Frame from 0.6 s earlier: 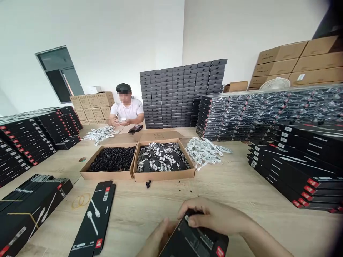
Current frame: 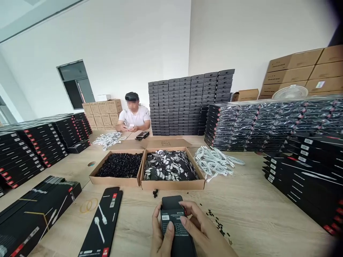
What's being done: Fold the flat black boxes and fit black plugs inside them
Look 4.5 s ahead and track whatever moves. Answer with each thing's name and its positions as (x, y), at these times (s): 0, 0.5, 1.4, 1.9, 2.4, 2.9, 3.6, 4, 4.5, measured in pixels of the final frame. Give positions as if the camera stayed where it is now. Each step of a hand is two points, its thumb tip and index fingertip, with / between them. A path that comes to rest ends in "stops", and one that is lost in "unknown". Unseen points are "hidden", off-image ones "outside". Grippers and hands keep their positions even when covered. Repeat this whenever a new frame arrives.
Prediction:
black cable box with window: (177, 234) (182, 256) outside outside outside outside outside outside outside
left hand: (168, 218)/(159, 204) (169, 221)/(169, 220) (179, 231)/(172, 223) (178, 231)/(172, 221) (180, 235)/(175, 224) (167, 218)/(167, 218) (144, 241)/(198, 248) (178, 242)/outside (177, 236)/(200, 248)
right hand: (181, 213)/(177, 205) (182, 216)/(176, 212) (184, 225)/(176, 221) (184, 226)/(180, 224) (181, 226)/(186, 235) (179, 228)/(175, 219) (208, 227)/(197, 210) (189, 212)/(184, 215) (188, 210)/(185, 209)

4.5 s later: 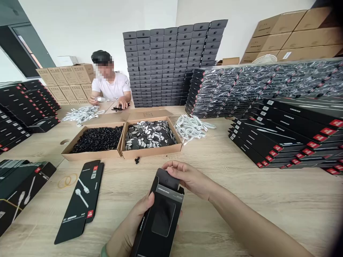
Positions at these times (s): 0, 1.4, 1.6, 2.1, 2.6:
black cable box with window: (160, 220) (159, 198) (155, 200) (153, 202) (154, 203)
small black plug: hidden hidden (166, 156) (170, 160) (163, 171)
left hand: (156, 190)/(175, 194) (143, 178)/(161, 179) (145, 179)/(157, 178) (149, 188)/(153, 174) (152, 192)/(153, 175)
right hand: (166, 169)/(164, 168) (144, 156)/(146, 159) (165, 154)/(164, 153) (172, 162)/(172, 157) (164, 171)/(168, 160)

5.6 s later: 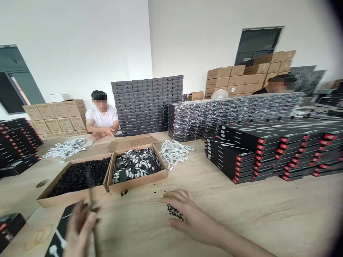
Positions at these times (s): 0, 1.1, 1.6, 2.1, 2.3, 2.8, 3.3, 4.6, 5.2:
black cable box with window: (91, 203) (140, 224) (129, 232) (169, 236) (161, 241) (148, 235) (147, 238) (152, 235) (153, 240)
left hand: (102, 211)/(108, 199) (135, 210)/(138, 203) (106, 207)/(111, 206) (145, 223)/(152, 217) (153, 236)/(163, 220) (140, 218)/(131, 202) (135, 214)/(134, 209) (143, 216)/(140, 212) (142, 217)/(140, 212)
right hand: (171, 215)/(162, 197) (145, 195)/(146, 193) (140, 221)/(141, 223) (170, 226)/(169, 229) (150, 219)/(143, 208) (147, 194)/(146, 185) (144, 206)/(146, 209) (147, 215)/(144, 212) (148, 212)/(143, 215)

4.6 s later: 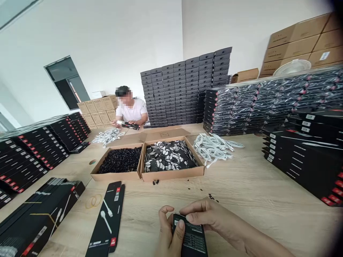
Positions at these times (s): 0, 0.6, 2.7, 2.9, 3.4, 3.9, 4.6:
black cable box with window: (189, 239) (189, 245) (189, 238) (190, 243) (188, 239) (189, 241) (181, 239)
left hand: (177, 216)/(172, 210) (177, 217)/(173, 210) outside/(206, 240) (189, 254)/(200, 235) (177, 227)/(186, 217) (181, 232)/(190, 215) (168, 219)/(197, 236)
right hand: (183, 217)/(178, 212) (183, 213)/(177, 214) (189, 204)/(182, 197) (188, 203)/(184, 203) (187, 205)/(191, 201) (191, 202)/(187, 208) (160, 186)/(155, 185)

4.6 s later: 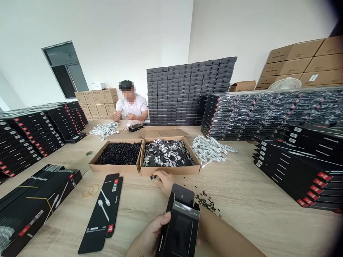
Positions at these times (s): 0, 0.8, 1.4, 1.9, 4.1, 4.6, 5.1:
black cable box with window: (180, 227) (186, 219) (190, 216) (199, 218) (329, 158) (329, 157) (308, 154)
black cable box with window: (101, 211) (101, 211) (101, 211) (101, 211) hidden hidden (165, 210)
small black plug: (155, 176) (192, 174) (184, 193) hidden hidden hidden hidden
left hand: (169, 209)/(194, 226) (170, 208)/(179, 202) (173, 215)/(177, 203) (186, 224)/(185, 199) unknown
right hand: (159, 180)/(154, 179) (193, 175)/(190, 173) (187, 194)/(191, 188) (190, 195)/(194, 191) (311, 165)/(312, 153) (323, 167)/(314, 154) (209, 198)/(199, 183)

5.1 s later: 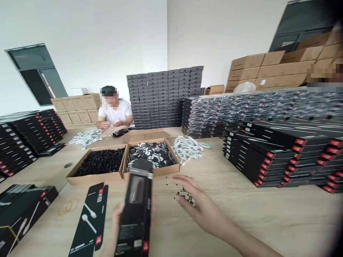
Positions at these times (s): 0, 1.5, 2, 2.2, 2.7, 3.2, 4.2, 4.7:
black cable box with window: (136, 211) (139, 211) (135, 215) (137, 197) (158, 221) (151, 220) (158, 225) (156, 217)
left hand: (132, 199)/(147, 198) (135, 192)/(139, 191) unknown
right hand: (179, 191)/(171, 179) (147, 214)/(158, 221) (147, 213)/(150, 215) (157, 185)/(156, 190) (159, 190)/(157, 183) (154, 194)/(153, 195) (155, 206)/(148, 207) (158, 190)/(149, 193)

